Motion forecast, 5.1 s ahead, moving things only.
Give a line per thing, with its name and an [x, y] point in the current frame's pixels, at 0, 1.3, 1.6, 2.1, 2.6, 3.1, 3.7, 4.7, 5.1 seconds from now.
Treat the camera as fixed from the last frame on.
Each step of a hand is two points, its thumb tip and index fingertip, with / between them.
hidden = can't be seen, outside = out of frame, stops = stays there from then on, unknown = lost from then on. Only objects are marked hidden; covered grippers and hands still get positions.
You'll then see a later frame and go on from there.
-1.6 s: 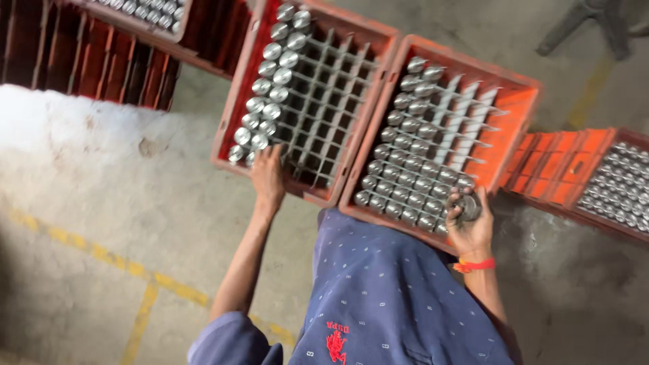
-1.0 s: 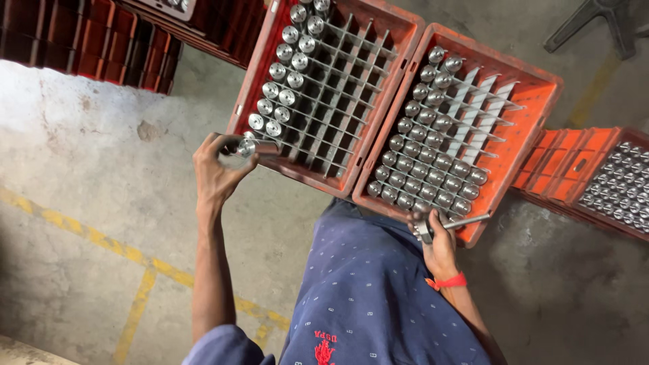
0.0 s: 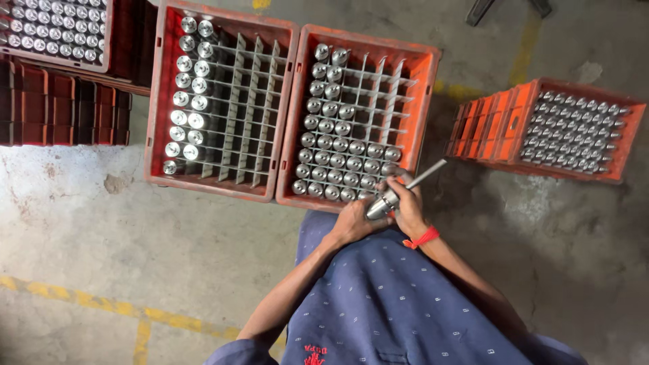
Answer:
metal gauge with rod handle: [401, 192] [376, 179] [382, 193] [381, 190] [399, 196] [434, 190] [394, 196] [383, 196] [433, 183]
shiny metal cylinder: [378, 209] [362, 130] stops
shiny metal cylinder: [170, 167] [172, 166] [141, 174] [334, 196] [380, 207] [373, 129] [379, 133] stops
shiny metal cylinder: [191, 152] [191, 152] [191, 152] [191, 152] [191, 152] [191, 152] [191, 153] [363, 204] [380, 166]
left hand: [391, 221]/[378, 197] [184, 158]/[176, 156] [168, 173]/[149, 170] [344, 203]/[338, 186] [380, 225]/[380, 214] [359, 143]/[376, 125] [205, 152]/[189, 141] [369, 216]/[363, 200] [383, 181]/[375, 155]
right hand: [390, 178]/[389, 171] [370, 166]/[367, 160] [376, 181]/[374, 175] [374, 175]/[373, 167] [391, 181]/[387, 173] [433, 176]/[435, 168] [392, 182]/[391, 174] [376, 178]/[374, 172] [431, 167]/[432, 160]

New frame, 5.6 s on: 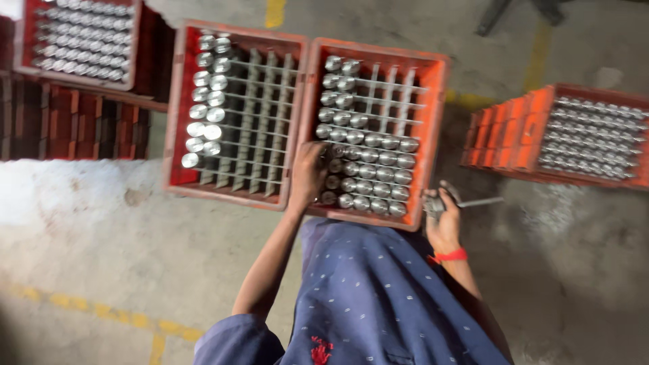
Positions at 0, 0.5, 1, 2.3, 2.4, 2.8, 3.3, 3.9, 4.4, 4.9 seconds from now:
metal gauge with rod handle: [442, 205] [408, 198] [385, 196] [439, 203] [433, 207] [418, 209] [391, 204] [400, 204] [450, 196] [434, 211]
shiny metal cylinder: [190, 160] [192, 161] [276, 168] [374, 124] stops
shiny metal cylinder: [212, 148] [212, 148] [212, 148] [212, 148] [212, 148] [215, 147] [232, 164] [382, 212] [391, 133] [395, 125]
left hand: [322, 163]/[326, 144] [210, 157]/[192, 145] [300, 168]/[296, 177] [356, 139]/[375, 116] [353, 140]/[361, 123] [229, 154]/[213, 140] [269, 160]/[256, 159] [389, 225]/[382, 204] [371, 142]/[390, 118] [252, 153]/[241, 130]
right hand: [442, 191]/[442, 184] [406, 184]/[405, 179] [377, 185]/[375, 178] [435, 189]/[434, 182] [432, 191]/[431, 185] [414, 195]/[413, 190] [385, 191]/[383, 185] [390, 187]/[387, 182] [450, 181]/[451, 175] [432, 197]/[432, 191]

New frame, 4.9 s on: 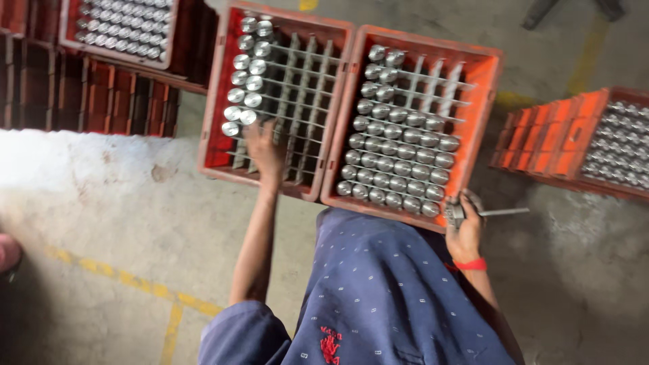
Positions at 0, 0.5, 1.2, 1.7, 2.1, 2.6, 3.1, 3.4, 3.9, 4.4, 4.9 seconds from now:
metal gauge with rod handle: [463, 213] [435, 206] [426, 202] [490, 193] [464, 203] [444, 201] [421, 196] [426, 195] [486, 194] [467, 207] [447, 203]
shiny metal cylinder: [230, 129] [224, 133] [404, 209] [439, 130] [456, 124] stops
shiny metal cylinder: [248, 118] [248, 118] [248, 118] [248, 118] [248, 118] [251, 115] [345, 162] [402, 207] [403, 151] [404, 95] [404, 95]
left hand: [283, 140]/[274, 116] [237, 138]/[220, 128] [410, 223]/[408, 206] [428, 143]/[440, 113] [383, 143]/[389, 129] [266, 115]/[251, 102] [363, 165]/[354, 163] [409, 220]/[403, 205] [408, 165]/[398, 138] [381, 106]/[386, 96] [248, 114]/[230, 97]
right hand: [463, 198]/[464, 193] [430, 192]/[429, 184] [419, 183]/[417, 177] [491, 177]/[495, 170] [464, 187]/[465, 181] [442, 187]/[442, 181] [415, 181]/[415, 174] [419, 178]/[418, 172] [489, 178]/[490, 172] [467, 190]/[468, 184] [445, 188]/[445, 182]

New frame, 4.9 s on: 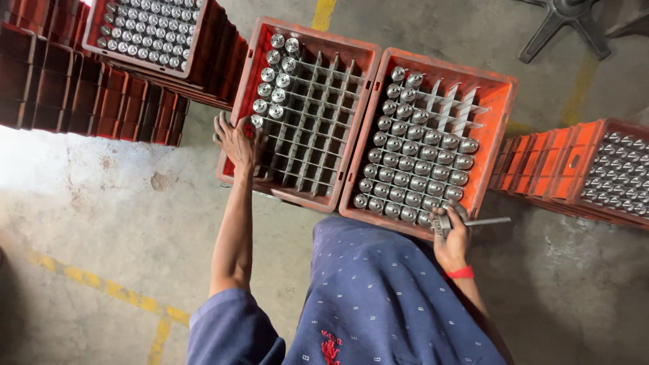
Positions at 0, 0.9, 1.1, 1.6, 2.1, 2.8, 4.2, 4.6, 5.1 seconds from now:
metal gauge with rod handle: [452, 223] [453, 233] [451, 234] [448, 214] [501, 224] [478, 252] [441, 218] [497, 225] [476, 241]
shiny metal cylinder: [256, 122] [251, 125] [259, 146] [427, 222] [424, 154] [439, 121] stops
shiny metal cylinder: [276, 111] [276, 111] [276, 111] [276, 111] [276, 111] [276, 111] [422, 226] [446, 128] [456, 126]
left hand: [262, 127]/[246, 110] [260, 125]/[242, 115] [274, 148]/[259, 137] [427, 239]/[424, 224] [416, 164]/[416, 142] [300, 122]/[292, 108] [424, 248]/[422, 235] [428, 137]/[451, 110] [296, 127]/[292, 102]
right hand: [450, 209]/[450, 203] [450, 219]/[450, 213] [447, 219]/[448, 212] [441, 195]/[440, 190] [507, 211]/[509, 206] [484, 237]/[486, 232] [432, 203]/[430, 195] [504, 210]/[505, 205] [478, 224]/[479, 218]

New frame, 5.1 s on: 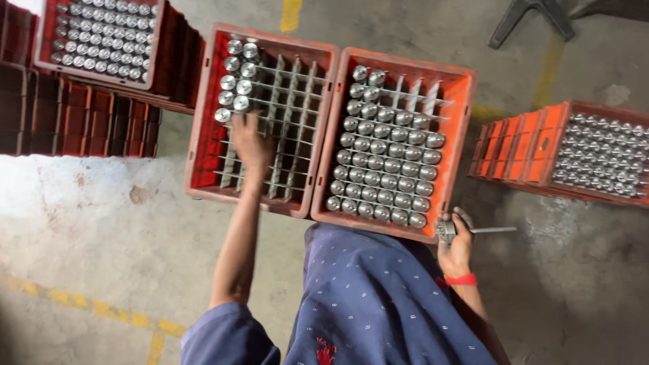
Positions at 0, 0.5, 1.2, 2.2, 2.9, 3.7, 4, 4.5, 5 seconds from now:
metal gauge with rod handle: [454, 230] [431, 222] [413, 221] [471, 227] [444, 228] [411, 213] [458, 201] [458, 225] [456, 237]
shiny metal cylinder: [222, 116] [215, 123] [390, 227] [439, 123] stops
shiny metal cylinder: [241, 102] [241, 102] [241, 102] [241, 102] [233, 107] [392, 221] [393, 187] [391, 97] [391, 97]
left hand: [266, 132]/[259, 107] [232, 125]/[212, 112] [394, 240]/[395, 224] [349, 125]/[350, 110] [245, 111]/[226, 95] [400, 233]/[393, 210] [398, 200]/[388, 175] [357, 103]/[370, 88] [242, 100]/[219, 85]
right hand: [455, 214]/[455, 208] [430, 208]/[430, 202] [408, 200]/[405, 193] [475, 212]/[477, 206] [446, 211]/[447, 206] [403, 196]/[401, 190] [458, 186]/[460, 179] [459, 209]/[460, 203] [457, 220]/[458, 214]

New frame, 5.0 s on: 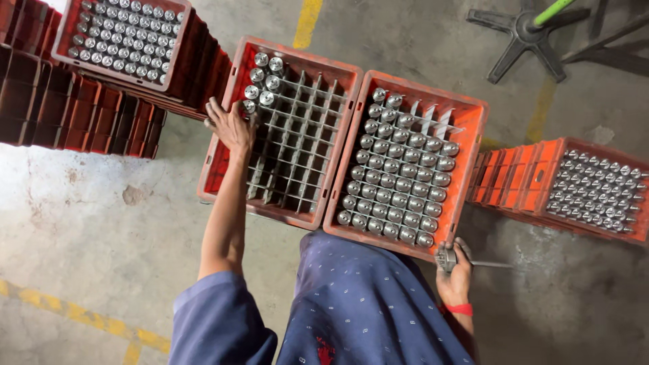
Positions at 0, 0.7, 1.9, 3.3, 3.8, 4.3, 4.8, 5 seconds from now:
metal gauge with rod handle: [454, 261] [416, 225] [476, 238] [410, 230] [423, 227] [450, 220] [452, 235] [455, 248]
shiny metal cylinder: [247, 107] [361, 207] [401, 104] [409, 104] stops
shiny metal cylinder: [267, 97] [267, 97] [267, 97] [344, 189] [397, 234] [403, 220] [412, 122] [415, 124]
left hand: [256, 111]/[236, 94] [371, 214]/[370, 201] [382, 114]/[397, 88] [359, 194]/[354, 190] [405, 251]/[400, 231] [409, 236]/[401, 213] [396, 127]/[408, 110] [329, 118]/[329, 99]
right hand: [456, 243]/[457, 238] [412, 211]/[412, 204] [482, 223]/[484, 218] [406, 216]/[405, 208] [417, 211]/[417, 206] [449, 207]/[450, 200] [451, 220]/[453, 213] [457, 233]/[457, 226]

